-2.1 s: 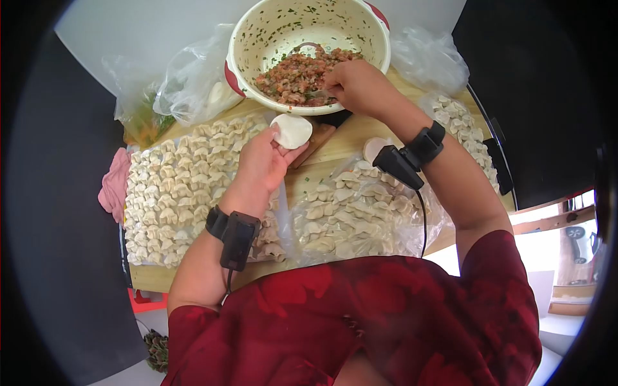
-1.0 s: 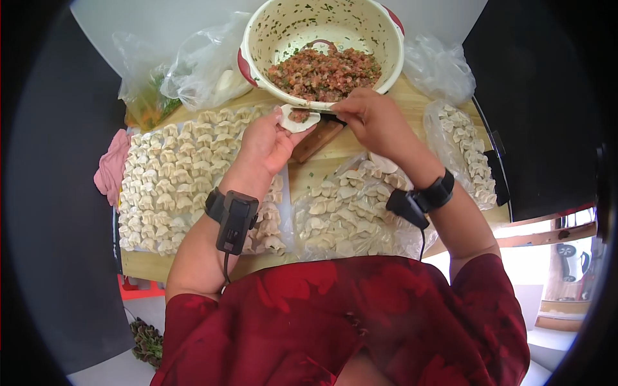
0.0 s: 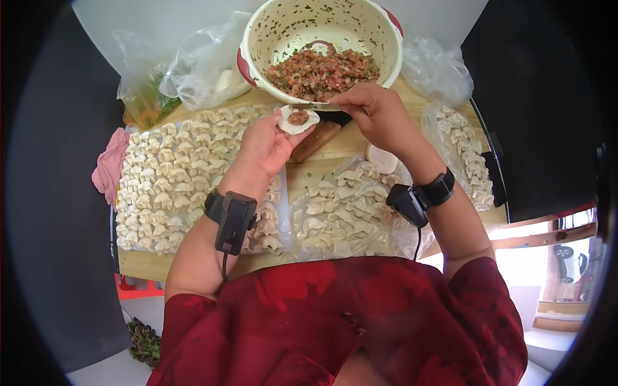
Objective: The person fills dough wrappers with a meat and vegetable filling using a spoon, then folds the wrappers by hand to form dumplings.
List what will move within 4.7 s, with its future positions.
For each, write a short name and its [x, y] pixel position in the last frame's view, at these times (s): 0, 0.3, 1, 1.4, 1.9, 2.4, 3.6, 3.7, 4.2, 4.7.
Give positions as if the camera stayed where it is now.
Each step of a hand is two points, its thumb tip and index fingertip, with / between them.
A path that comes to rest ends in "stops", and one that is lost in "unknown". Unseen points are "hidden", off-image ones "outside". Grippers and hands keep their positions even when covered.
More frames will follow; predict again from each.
flat metal filling spatula: [321, 105] [319, 94] [324, 122] [339, 128] [338, 125] [351, 120] [361, 113] [364, 116] [409, 135] [457, 123]
round dumpling wrapper: [297, 119] [298, 119] [293, 126] [302, 135] [327, 154] [329, 152] [356, 143] [356, 144] [408, 158] [460, 137]
left hand: [278, 111]/[292, 106] [279, 110]/[292, 107] [273, 119]/[288, 113] [280, 122]/[300, 120] [313, 134]/[336, 138] [318, 141]/[331, 138] [348, 141]/[344, 137] [349, 142]/[345, 136] [402, 152]/[409, 144] [373, 164]/[381, 156]
right hand: [348, 108]/[339, 102] [340, 91]/[331, 89] [359, 141]/[341, 124] [364, 149]/[361, 130] [340, 152]/[342, 149] [344, 149]/[346, 143] [366, 140]/[368, 140] [367, 143]/[370, 142] [414, 159]/[416, 148] [458, 135]/[459, 132]

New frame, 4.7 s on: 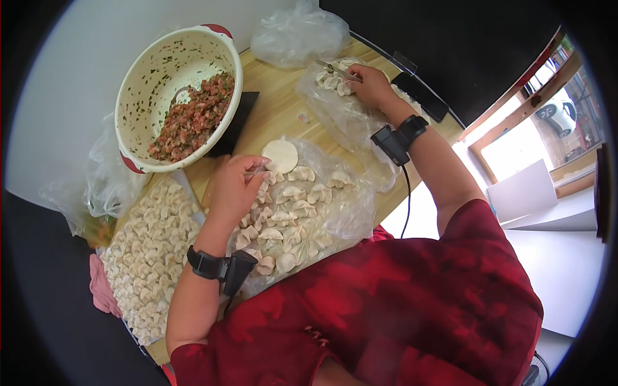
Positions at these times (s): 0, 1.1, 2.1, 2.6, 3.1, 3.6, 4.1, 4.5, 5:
flat metal filling spatula: [340, 71] [287, 81] [199, 131] [195, 147] [189, 165] [186, 172] [193, 122] [189, 156] [175, 155]
round dumpling wrapper: [280, 156] [275, 159] [185, 182] [183, 182] [177, 192] [176, 190] [171, 169] [171, 176] [172, 194]
left hand: [263, 175]/[267, 163] [265, 152]/[264, 152] [176, 180]/[185, 168] [171, 182]/[181, 169] [168, 191]/[179, 176] [163, 182]/[178, 166] [157, 165]/[171, 151] [158, 168]/[176, 155] [177, 176]/[193, 163]
right hand: [347, 82]/[348, 78] [298, 98]/[294, 101] [206, 122]/[202, 120] [208, 143]/[208, 141] [222, 158]/[199, 157] [220, 159]/[192, 164] [216, 119]/[205, 118] [197, 167]/[195, 159] [182, 171]/[185, 163]

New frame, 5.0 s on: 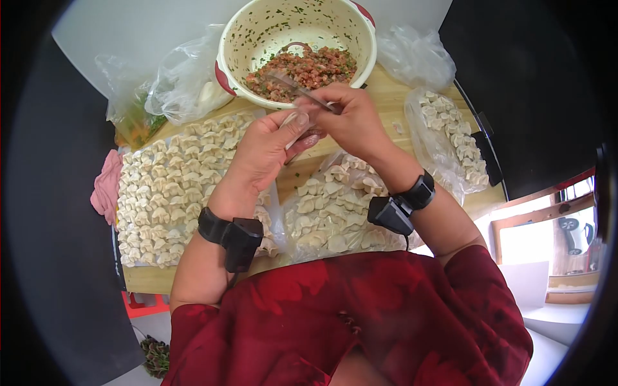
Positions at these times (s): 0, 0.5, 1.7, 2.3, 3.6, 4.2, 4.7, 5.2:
flat metal filling spatula: [304, 94] [321, 92] [332, 106] [439, 111] [423, 99] [330, 79] [328, 89] [317, 102]
round dumpling wrapper: [294, 125] [302, 120] [328, 129] [446, 124] hidden hidden hidden hidden
round dumpling wrapper: [365, 145] [365, 145] [365, 145] [365, 145] [365, 146] [305, 142] [298, 124] [295, 121]
left hand: [302, 113]/[315, 111] [300, 117]/[308, 109] [318, 124]/[315, 120] [363, 148]/[368, 141] [365, 139]/[363, 138] [296, 127]/[309, 126] [285, 118]/[296, 109] [276, 114]/[290, 108]
right hand: [305, 112]/[309, 107] [316, 122]/[321, 116] [340, 126]/[345, 124] [440, 126]/[440, 120] [429, 117]/[423, 114] [345, 73]/[337, 70] [339, 82]/[332, 80] [341, 103]/[332, 99]

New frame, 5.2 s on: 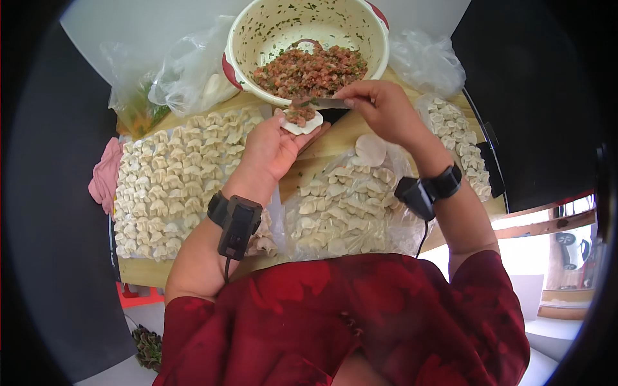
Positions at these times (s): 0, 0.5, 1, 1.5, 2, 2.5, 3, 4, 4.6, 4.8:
flat metal filling spatula: [326, 102] [327, 106] [314, 110] [317, 117] [321, 102] [316, 93] [313, 98] [316, 101] [316, 105] [325, 112]
round dumpling wrapper: [301, 120] [289, 115] [290, 109] [285, 109] [285, 108] [285, 100] [284, 102] [289, 104] [301, 108] [300, 111]
left hand: [283, 112]/[298, 106] [272, 104]/[288, 99] [270, 96]/[289, 93] [265, 101]/[283, 96] [263, 101]/[279, 93] [264, 93]/[279, 86] [263, 95]/[277, 88] [270, 95]/[285, 89] [277, 99]/[295, 94] [274, 99]/[296, 94]
right hand: [350, 105]/[341, 100] [353, 120]/[342, 107] [346, 119]/[336, 109] [347, 120]/[337, 112] [346, 108]/[337, 99] [345, 101]/[336, 92] [347, 112]/[335, 100] [350, 116]/[337, 101] [322, 131]/[323, 112] [320, 125]/[322, 117]

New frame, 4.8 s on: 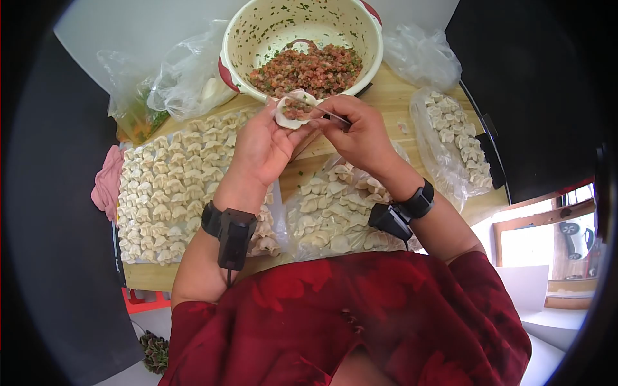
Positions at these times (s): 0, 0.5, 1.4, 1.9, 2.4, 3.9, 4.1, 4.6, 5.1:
flat metal filling spatula: [321, 110] [320, 120] [332, 90] [325, 97] [330, 102] [449, 133] [455, 135] [430, 111] [389, 88]
round dumpling wrapper: [296, 110] [300, 111] [314, 112] [318, 116] [321, 110] [457, 145] [459, 148] hidden hidden
round dumpling wrapper: [363, 146] [363, 146] [363, 146] [363, 146] [363, 146] [363, 146] [363, 146] [368, 143] [347, 128]
left hand: [271, 100]/[292, 93] [269, 103]/[298, 98] [295, 105]/[305, 100] [305, 119]/[306, 110] [312, 113]/[312, 107] [359, 147]/[362, 136] [368, 148]/[367, 135] [369, 144]/[368, 143] [342, 119]/[351, 118]
right hand: [317, 123]/[318, 114] [320, 131]/[320, 114] [322, 123]/[331, 118] [323, 126]/[331, 117] [334, 115]/[336, 114] [460, 145]/[461, 140] [462, 142]/[462, 134] [434, 127]/[431, 129] [403, 103]/[392, 112]

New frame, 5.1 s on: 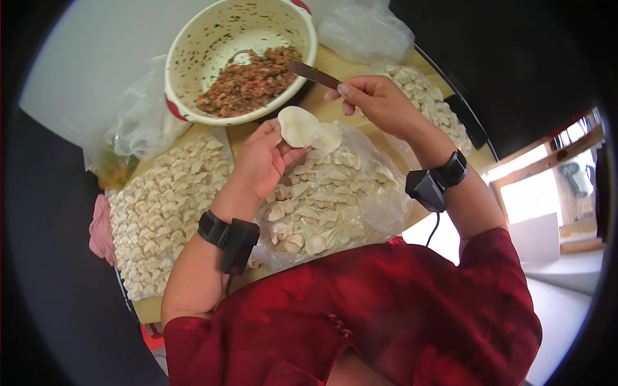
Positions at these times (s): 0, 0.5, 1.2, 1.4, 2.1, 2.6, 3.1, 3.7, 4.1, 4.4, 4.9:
flat metal filling spatula: [321, 77] [236, 88] [249, 101] [240, 114] [235, 127] [243, 85] [238, 110] [259, 85] [258, 105] stops
round dumpling wrapper: [298, 127] [231, 146] [223, 141] [223, 142] [215, 141] [212, 119] [224, 135] [241, 140] [245, 134] [254, 136] [264, 134]
left hand: [282, 122]/[293, 118] [221, 144]/[231, 137] [208, 138]/[219, 129] [207, 137]/[220, 129] [198, 137]/[212, 126] [197, 118]/[212, 107] [204, 122]/[228, 108] [233, 129]/[251, 119] [248, 137]/[251, 121] [250, 135]/[255, 126] [260, 128]/[260, 124]
right hand: [338, 88]/[331, 100] [251, 80]/[249, 77] [256, 98]/[256, 95] [257, 109]/[251, 107] [263, 128]/[255, 124] [265, 90]/[261, 85] [253, 129]/[252, 124] [261, 109]/[262, 118] [266, 126]/[273, 125] [269, 127]/[275, 127] [278, 125]/[279, 123]

